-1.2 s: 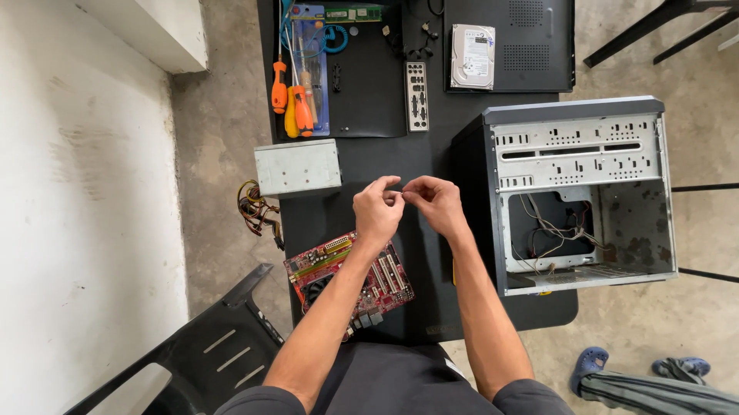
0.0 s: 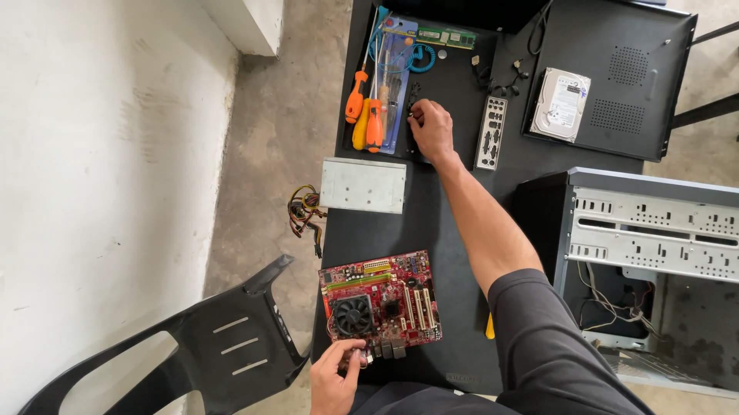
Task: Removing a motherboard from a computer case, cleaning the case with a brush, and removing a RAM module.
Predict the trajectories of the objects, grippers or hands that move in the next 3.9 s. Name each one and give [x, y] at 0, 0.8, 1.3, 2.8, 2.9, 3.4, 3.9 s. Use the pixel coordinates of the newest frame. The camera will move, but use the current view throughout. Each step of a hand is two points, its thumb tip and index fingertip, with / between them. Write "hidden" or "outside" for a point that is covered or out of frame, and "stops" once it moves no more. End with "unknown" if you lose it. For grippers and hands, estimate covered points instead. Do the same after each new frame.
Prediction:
small metal screw: [412, 113] [428, 132] hidden [413, 117] [412, 118] [416, 110] hidden
left hand: [357, 349]/[364, 344] [343, 349]/[350, 344] [324, 351]/[333, 346] [326, 341]/[334, 335] [327, 340]/[334, 334] [329, 342]/[335, 336] [349, 330]/[356, 326]
right hand: [412, 119]/[413, 112] [457, 324]/[466, 312] [427, 131]/[424, 126] [415, 117]/[413, 120] [414, 120]/[414, 121] [422, 112]/[419, 113] [442, 184]/[441, 183]

